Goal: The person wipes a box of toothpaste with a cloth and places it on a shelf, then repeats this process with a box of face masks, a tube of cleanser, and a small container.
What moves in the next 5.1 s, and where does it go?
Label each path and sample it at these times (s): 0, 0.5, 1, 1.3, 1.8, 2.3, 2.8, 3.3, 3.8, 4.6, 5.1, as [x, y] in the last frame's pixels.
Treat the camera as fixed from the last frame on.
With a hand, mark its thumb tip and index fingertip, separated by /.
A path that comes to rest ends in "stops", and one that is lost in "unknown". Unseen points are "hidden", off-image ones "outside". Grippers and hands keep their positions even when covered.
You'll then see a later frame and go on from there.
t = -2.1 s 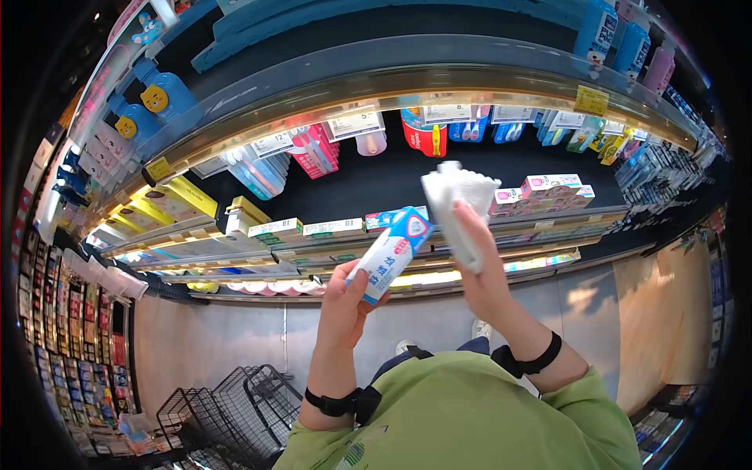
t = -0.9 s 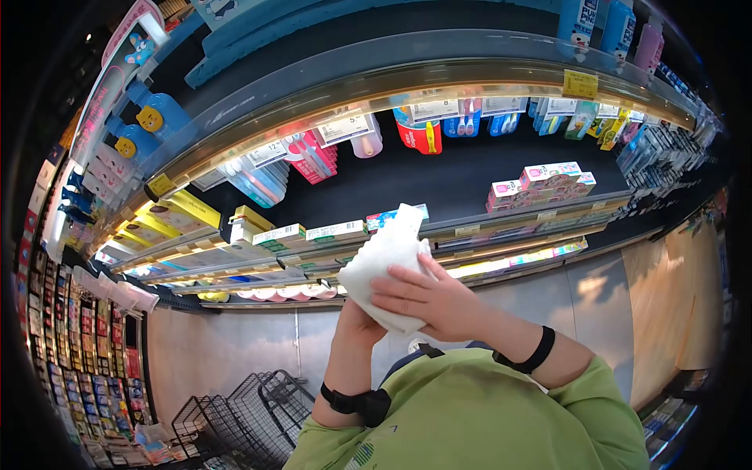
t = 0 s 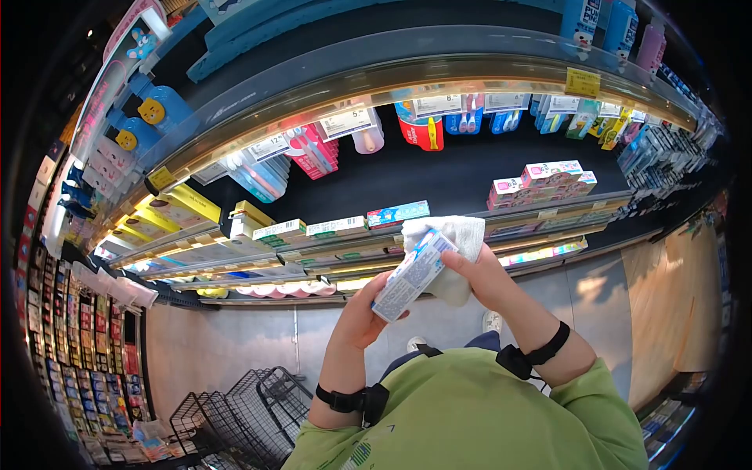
white and blue toothpaste box: [414, 275] [403, 269] [394, 243] [401, 273] [389, 263] [378, 253] [426, 273] [436, 271] [451, 203] [460, 205] [460, 205]
white cloth: [454, 247] [419, 225] [386, 286] [420, 228] [393, 270] [462, 286] [484, 299] [494, 297] [514, 251] [520, 251] [518, 259]
blue and red Colgate toothpaste box: [398, 213] [398, 213] [398, 213] [398, 213] [398, 213] [398, 213] [398, 213] [398, 213] [398, 213] [398, 213] [431, 172]
left hand: [380, 274]/[401, 272] [389, 275]/[398, 253] [373, 264]/[397, 252] [374, 267]/[404, 263] [374, 263]/[396, 253] [376, 263]/[377, 248] [414, 291]/[381, 236] [423, 288]/[415, 253] [441, 216]/[437, 194] [445, 215]/[446, 197] [401, 228]/[401, 204]
right hand: [444, 249]/[437, 233] [417, 285]/[411, 232] [425, 331]/[382, 315] [439, 278]/[416, 247] [424, 307]/[389, 292] [474, 288]/[456, 269] [460, 267]/[458, 255] [472, 271]/[467, 254] [504, 233]/[507, 207] [507, 236]/[505, 221] [507, 242]/[506, 228]

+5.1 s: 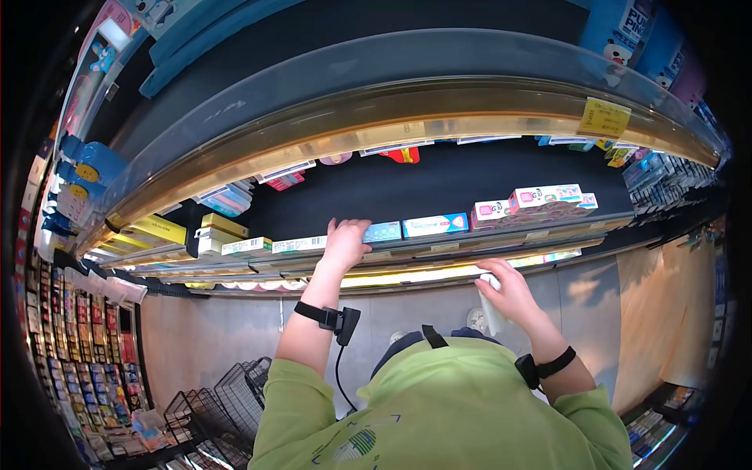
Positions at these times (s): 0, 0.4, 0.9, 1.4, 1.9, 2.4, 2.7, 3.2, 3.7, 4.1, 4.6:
white cloth: [490, 302] [481, 297] [362, 270] [312, 336] [342, 356] [289, 334] [291, 388] [302, 323] [300, 353] [340, 330] [307, 329]
blue and red Colgate toothpaste box: [375, 233] [361, 217] [354, 340] [307, 388] [299, 381] [296, 388] [277, 336] [304, 379] [278, 325] [272, 340] [307, 354]
left hand: [368, 251]/[370, 224] [359, 239]/[349, 217] [325, 293]/[370, 280] [270, 335]/[325, 317] [327, 387]/[317, 349] [282, 340]/[308, 320] [272, 338]/[300, 324] [296, 336]/[321, 327] [292, 322]/[315, 310] [271, 317]/[290, 311] [329, 361]/[315, 315]
right hand: [481, 283]/[482, 264] [484, 289]/[486, 266] [377, 324]/[355, 280] [350, 380]/[309, 363] [346, 352]/[333, 337] [326, 378]/[285, 353] [335, 425]/[298, 410] [331, 369]/[298, 342] [346, 389]/[301, 379] [373, 360]/[338, 347] [334, 349]/[305, 327]

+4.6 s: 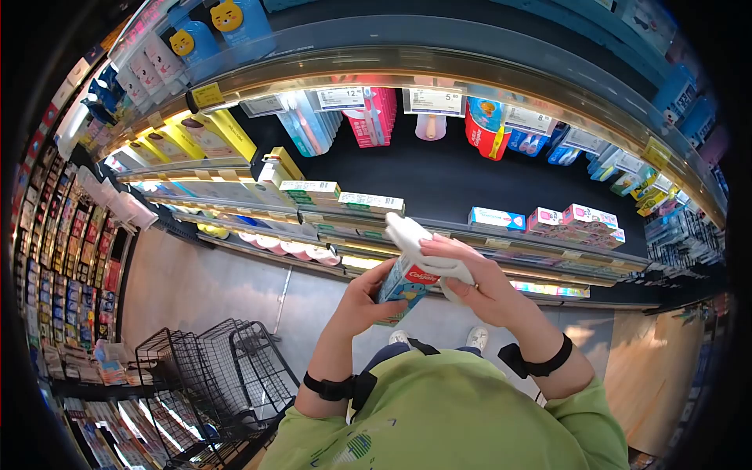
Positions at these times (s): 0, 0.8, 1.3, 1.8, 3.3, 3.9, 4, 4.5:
white cloth: [428, 251] [421, 284] [423, 294] [459, 318] [513, 286] [514, 287] [515, 288] [501, 291]
blue and red Colgate toothpaste box: [405, 286] [381, 283] [371, 268] [398, 288] [448, 207] [445, 212] stops
left hand: [407, 307]/[401, 257] [374, 259]/[390, 255] [357, 262]/[386, 258] [373, 281]/[424, 284] [430, 215]/[436, 196] [424, 222]/[435, 200] [424, 224]/[435, 201] [442, 236]/[446, 198]
right hand: [448, 278]/[429, 248] [426, 309]/[407, 270] [457, 315]/[431, 301] [444, 278]/[438, 261] [512, 253]/[518, 238] [516, 256]/[518, 242] [515, 257]/[518, 243] [501, 259]/[507, 246]

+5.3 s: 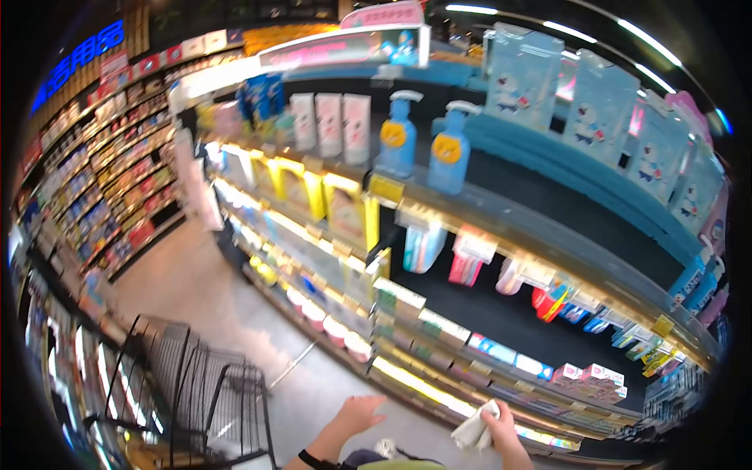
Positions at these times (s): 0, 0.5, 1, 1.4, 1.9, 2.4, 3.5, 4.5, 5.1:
white cloth: [475, 428] [454, 460] [422, 445] [329, 388] [352, 266] [349, 247] [269, 260] [221, 280] [192, 263]
yellow face mask box: [350, 214] [350, 214] [350, 214] [350, 214] [350, 214] [348, 211] [277, 241] [213, 259] [204, 262]
left hand: [385, 417]/[384, 397] outside [277, 469]/[264, 453] [219, 411]/[214, 393] [232, 355]/[232, 339] [236, 319]/[237, 304] [224, 284]/[224, 253] [186, 270]/[196, 268] [189, 266]/[202, 264]
right hand: [483, 413]/[490, 403] [461, 448]/[460, 442] [429, 437]/[427, 429] [330, 368]/[336, 361] [351, 233]/[385, 222] [347, 226]/[364, 210] [279, 246]/[289, 220] [214, 255]/[224, 257] [187, 252]/[194, 247]

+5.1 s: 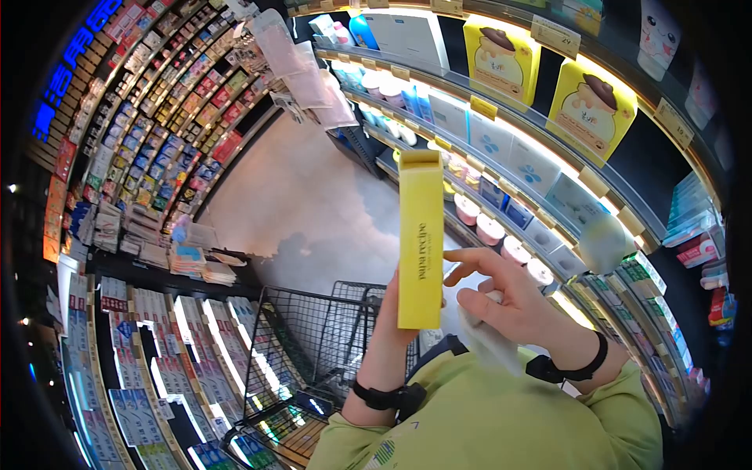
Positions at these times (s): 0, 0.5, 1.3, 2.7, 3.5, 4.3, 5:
white cloth: [488, 329] [483, 312] [519, 310] [528, 309] [531, 310] [530, 312] [532, 288]
yellow face mask box: [421, 239] [399, 240] [441, 255] [456, 262] [464, 273] [463, 272] [449, 283]
left hand: [408, 271]/[427, 253] [395, 277]/[436, 281] [373, 314]/[390, 282] [401, 312]/[410, 286] [413, 316]/[414, 279] [418, 324]/[405, 278] [430, 326]/[422, 288]
right hand: [464, 300]/[453, 260] [460, 251]/[461, 221] [497, 239]/[486, 223] [508, 235]/[483, 232] [510, 242]/[489, 248] [511, 242]/[487, 234] [544, 230]/[526, 214]

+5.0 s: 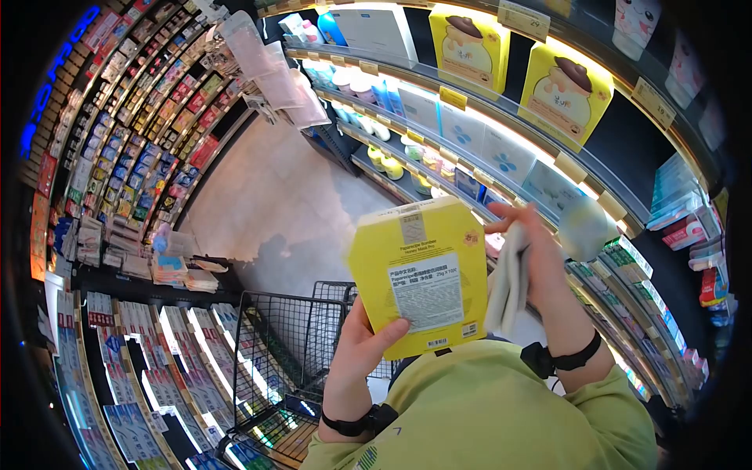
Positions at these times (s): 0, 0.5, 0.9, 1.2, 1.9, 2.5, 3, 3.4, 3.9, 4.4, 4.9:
white cloth: [508, 280] [480, 193] [399, 270] [436, 228] [449, 250] [495, 205] [474, 260] [431, 266] [395, 233] [453, 239] [475, 252]
yellow face mask box: [421, 278] [426, 279] [413, 268] [412, 266] [387, 249] [440, 273] [408, 254] [368, 237] [348, 263] [422, 294] [438, 296]
left hand: [402, 324]/[392, 285] [401, 310]/[397, 281] [388, 315]/[386, 280] [373, 291]/[387, 275] [359, 267]/[389, 260] [406, 295]/[424, 281] [374, 273]/[387, 256] [406, 298]/[364, 245] [388, 327]/[384, 264] [426, 341]/[429, 305] [445, 332]/[450, 291]
right hand: [517, 219]/[498, 203] [478, 272]/[470, 208] [432, 339]/[392, 302] [456, 298]/[427, 252] [463, 295]/[429, 285] [495, 231]/[481, 222] [442, 272]/[435, 257] [380, 298]/[387, 249] [402, 291]/[386, 242] [470, 277]/[450, 240] [486, 314]/[465, 274]

